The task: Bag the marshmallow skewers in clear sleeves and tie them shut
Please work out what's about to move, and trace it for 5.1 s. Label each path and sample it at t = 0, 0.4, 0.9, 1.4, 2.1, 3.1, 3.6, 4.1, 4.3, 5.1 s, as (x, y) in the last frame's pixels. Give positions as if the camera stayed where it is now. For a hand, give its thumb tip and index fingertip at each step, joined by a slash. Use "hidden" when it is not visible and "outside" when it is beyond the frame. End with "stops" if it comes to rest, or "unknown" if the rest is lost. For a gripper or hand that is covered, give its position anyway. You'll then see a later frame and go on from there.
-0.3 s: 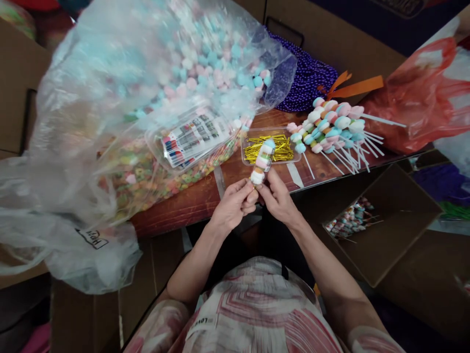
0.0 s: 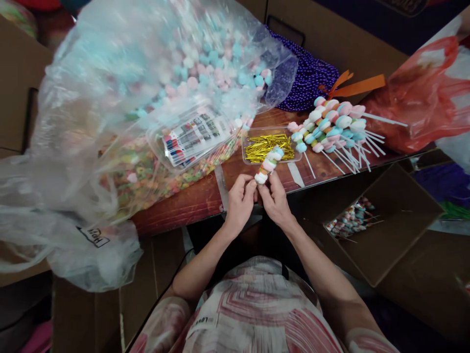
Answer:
marshmallow skewer in clear sleeve: (268, 166) (258, 156) (265, 160) (256, 170) hidden hidden hidden hidden hidden hidden
gold twist tie: (256, 186) (258, 183) (261, 187) (273, 196) hidden hidden hidden hidden hidden hidden
clear printed sleeve: hidden hidden hidden hidden hidden (202, 133) (194, 124) (259, 181) (258, 170) (256, 182)
left hand: (258, 181)/(255, 186) (260, 177)/(254, 180) (252, 171)/(267, 182) (274, 194)/(275, 200) (191, 130)/(194, 134) (192, 131)/(195, 135) (206, 130)/(206, 136) (254, 174)/(258, 174) (255, 179)/(257, 183) (256, 177)/(254, 179)
right hand: (259, 182)/(259, 183) (266, 184)/(257, 181) (270, 184)/(267, 190) (272, 203)/(265, 208) (339, 206)/(335, 207) (260, 195)/(255, 194) (253, 194)/(251, 185) (256, 190)/(257, 168) (270, 181)/(265, 173) (278, 183)/(273, 199)

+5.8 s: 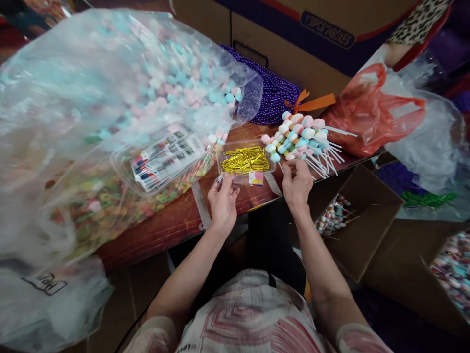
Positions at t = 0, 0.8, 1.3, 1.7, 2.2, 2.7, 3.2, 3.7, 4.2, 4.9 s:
clear printed sleeve: (241, 178) (238, 169) (238, 160) (237, 155) (232, 150) (234, 165) (230, 177) (226, 185) (206, 192) (209, 190)
pastel marshmallow skewer: (270, 148) (289, 153) (299, 145) (256, 136) (262, 132) (269, 177) (249, 188) (228, 184) (204, 190) (208, 188)
clear tray of gold twist ties: (246, 159) (253, 170) (251, 169) (248, 163) (248, 157) (249, 157) (249, 157) (249, 157) (249, 157) (245, 152)
left hand: (232, 170)/(229, 176) (226, 160)/(228, 168) (224, 154)/(227, 160) (223, 150)/(225, 154) (214, 151)/(216, 154) (220, 157)/(221, 163) (231, 168)/(232, 171) (235, 183)/(237, 183) (219, 194)/(220, 193) (221, 190)/(221, 191)
right hand: (283, 165)/(283, 168) (296, 170)/(294, 171) (299, 161)/(297, 163) (258, 159)/(263, 164) (270, 156)/(272, 159) (286, 192)/(283, 194) (269, 201)/(266, 204) (250, 206)/(250, 213) (252, 191)/(258, 190) (255, 167)/(255, 169)

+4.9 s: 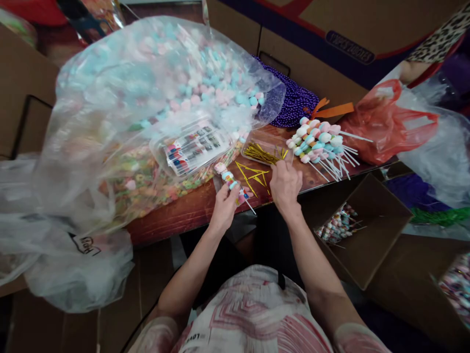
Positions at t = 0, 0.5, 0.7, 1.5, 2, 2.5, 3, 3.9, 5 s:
small bunch of gold twist ties: (254, 177) (254, 177) (254, 177) (257, 175) (268, 154) hidden hidden hidden hidden
right hand: (273, 165)/(271, 168) (261, 156)/(265, 148) (265, 149)/(267, 144) (261, 176)/(258, 177) (267, 157)/(267, 157) (263, 182)/(261, 185) (258, 175)/(252, 171) (246, 168)/(245, 170) (262, 177)/(257, 176)

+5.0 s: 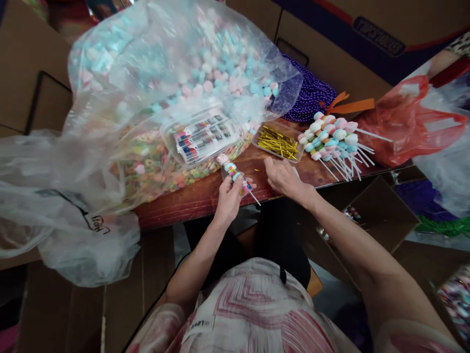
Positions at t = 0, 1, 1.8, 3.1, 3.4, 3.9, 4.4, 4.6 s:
right hand: (272, 171)/(266, 169) (275, 171)/(267, 167) (272, 172)/(268, 174) (265, 170)/(261, 166) (268, 170)/(257, 159) (268, 172)/(249, 161) (269, 170)/(251, 162) (269, 169)/(251, 156)

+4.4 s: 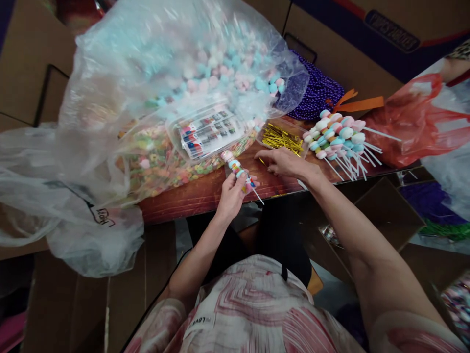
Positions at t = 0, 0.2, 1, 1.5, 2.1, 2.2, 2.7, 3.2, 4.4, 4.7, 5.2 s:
clear printed sleeve: (237, 169) (238, 168) (239, 168) (254, 172) (261, 174) (267, 171) (259, 162) (276, 165) (338, 181) (343, 183) (350, 175)
pastel marshmallow skewer: (236, 168) (237, 167) (237, 167) (253, 169) (260, 173) (267, 171) (259, 164) (275, 167) (338, 181) (343, 183) (350, 175)
gold twist tie: (263, 162) (263, 162) (278, 164) (278, 198) (276, 200) (278, 201) (285, 198) (281, 188) (323, 200) (322, 191) (338, 191)
left hand: (248, 172)/(248, 172) (248, 172)/(249, 173) (248, 172)/(249, 173) (269, 176)/(264, 174) (276, 190)/(276, 186) (275, 193)/(277, 187) (269, 179)/(264, 183) (276, 180)/(271, 185) (332, 196)/(317, 201) (332, 194)/(326, 195) (353, 188)/(335, 194)
right hand: (273, 168)/(255, 160) (273, 168)/(255, 154) (275, 166)/(280, 168) (276, 201)/(271, 210) (271, 201)/(272, 209) (271, 199)/(273, 212) (279, 197)/(273, 204) (292, 189)/(286, 187) (325, 199)/(324, 204) (327, 196)/(327, 199) (336, 196)/(331, 195)

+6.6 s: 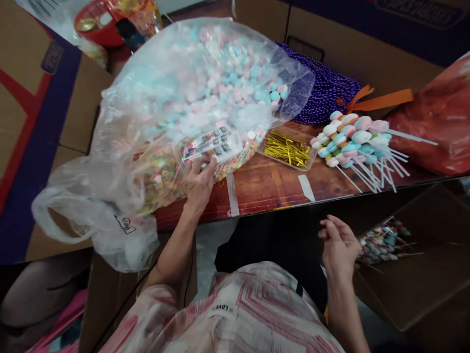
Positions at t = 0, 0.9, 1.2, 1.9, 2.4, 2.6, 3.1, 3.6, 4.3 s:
clear tray of printed sleeves: (211, 149) (257, 180) (257, 181) stops
clear printed sleeve: hidden hidden hidden (259, 180) (277, 183) (301, 191) (319, 196) (318, 197) (306, 182)
left hand: (211, 166)/(217, 161) (266, 205)/(266, 193) (251, 172)/(253, 171) (249, 171)/(253, 175) (284, 177)/(279, 183) (297, 185)/(292, 193) (309, 182)/(317, 192) (322, 186)/(317, 193) (304, 164)/(295, 174)
right hand: (326, 221)/(330, 217) (303, 211)/(303, 206) (293, 211)/(291, 206) (279, 210)/(275, 204) (287, 197)/(281, 190) (309, 191)/(304, 193) (325, 196)/(321, 199) (338, 199)/(324, 215) (337, 184)/(329, 206)

